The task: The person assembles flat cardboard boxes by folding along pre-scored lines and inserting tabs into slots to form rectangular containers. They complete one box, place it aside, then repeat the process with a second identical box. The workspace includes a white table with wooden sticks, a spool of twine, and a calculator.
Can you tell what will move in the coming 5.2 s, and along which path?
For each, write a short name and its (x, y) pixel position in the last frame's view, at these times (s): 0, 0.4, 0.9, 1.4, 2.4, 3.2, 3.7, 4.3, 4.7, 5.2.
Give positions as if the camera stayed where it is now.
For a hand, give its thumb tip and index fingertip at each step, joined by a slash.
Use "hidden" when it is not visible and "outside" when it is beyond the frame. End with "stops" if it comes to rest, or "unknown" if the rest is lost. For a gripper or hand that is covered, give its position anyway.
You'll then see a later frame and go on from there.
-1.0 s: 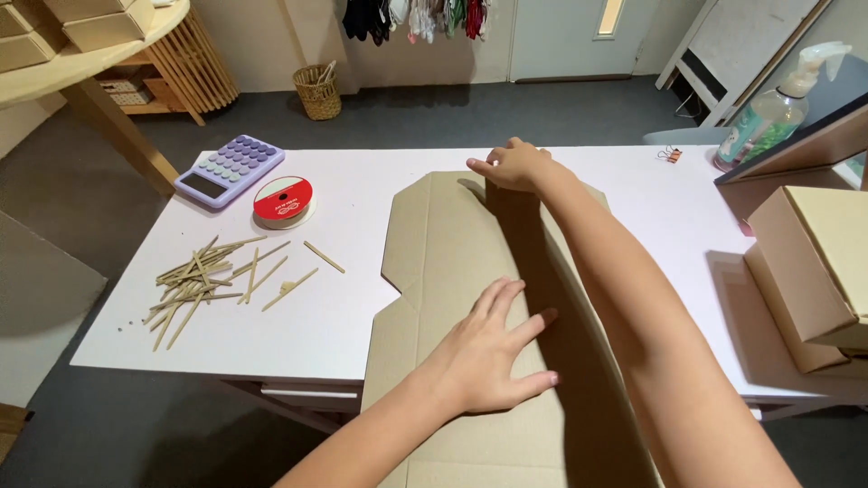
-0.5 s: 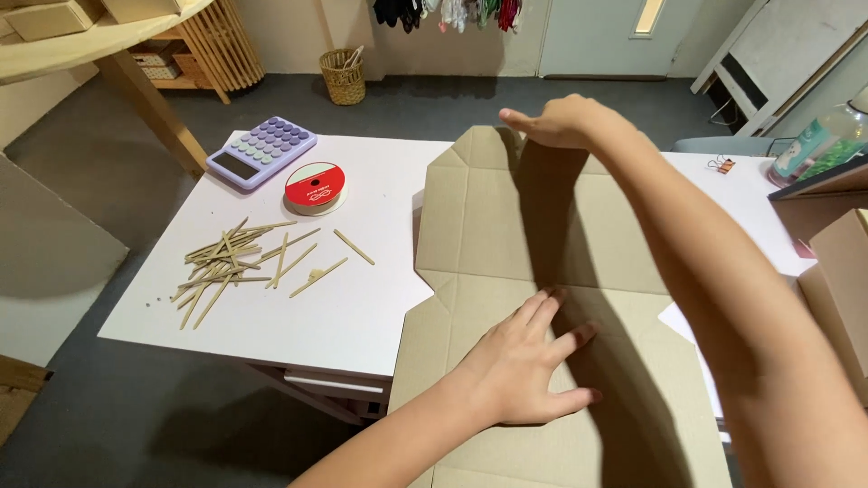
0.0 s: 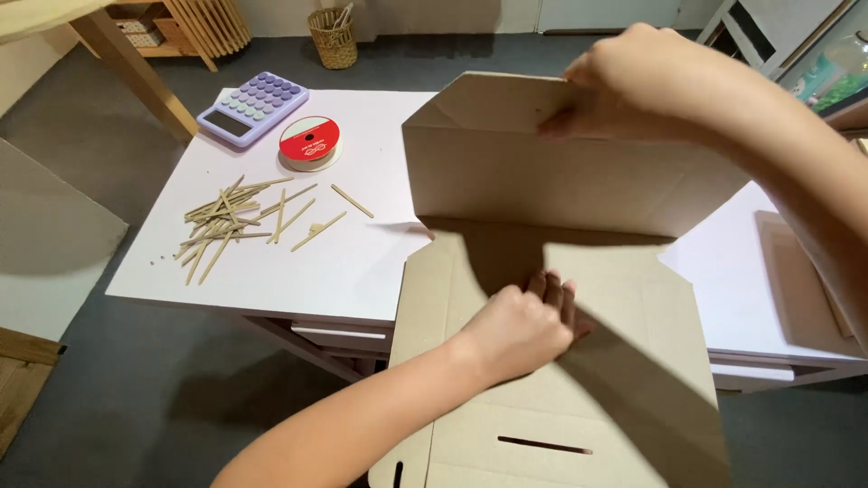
brown cardboard mailer box blank: (556, 278) (558, 304) (555, 298) (566, 315) (566, 287) (563, 270) (563, 263) (558, 263) (560, 252) (551, 252)
left hand: (590, 330)/(568, 284) (591, 329)/(555, 304) (579, 327)/(559, 287) (416, 443)/(460, 363) (462, 341)/(453, 342) (482, 322)/(497, 320) (419, 341)/(490, 334) (457, 321)/(492, 314) (473, 325)/(495, 321) (484, 313)/(469, 269)
right hand: (545, 140)/(585, 120) (571, 192)/(611, 173) (533, 97)/(559, 74) (708, 295)/(668, 237) (671, 374)/(703, 376) (620, 355)/(619, 346) (676, 371)/(621, 354) (640, 362)/(635, 359) (676, 396)/(732, 358) (652, 342)/(705, 330)

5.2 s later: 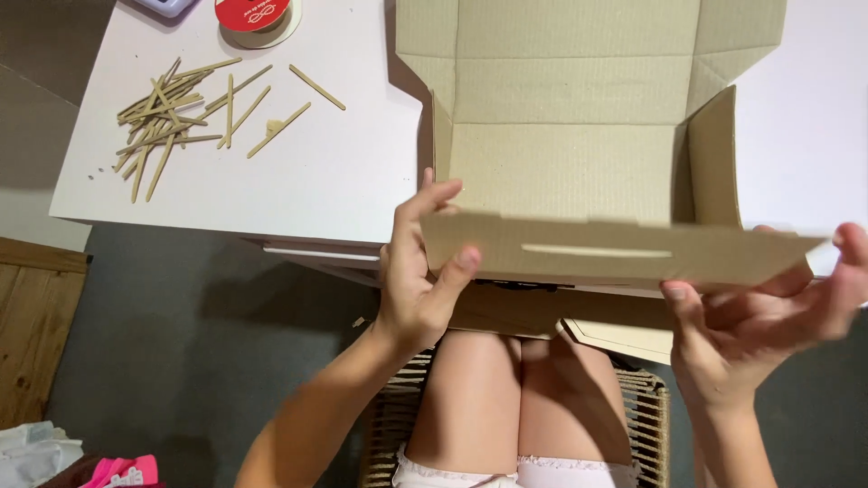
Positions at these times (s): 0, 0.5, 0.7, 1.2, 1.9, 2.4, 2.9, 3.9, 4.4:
brown cardboard mailer box blank: (570, 156) (571, 189) (568, 176) (580, 128) (594, 25) (602, 6) (597, 30) outside outside
left hand: (469, 247)/(452, 185) (471, 211)/(472, 174) (536, 279)/(469, 235) (497, 258)/(526, 266) (572, 293)/(551, 195) (566, 267)/(503, 179) (561, 241)/(483, 160) outside outside
right hand: (693, 271)/(781, 266) (594, 285)/(659, 244) (591, 285)/(655, 252) (598, 273)/(589, 254) (546, 246)/(574, 184) (545, 251)/(616, 185) (545, 243)/(622, 176) outside outside

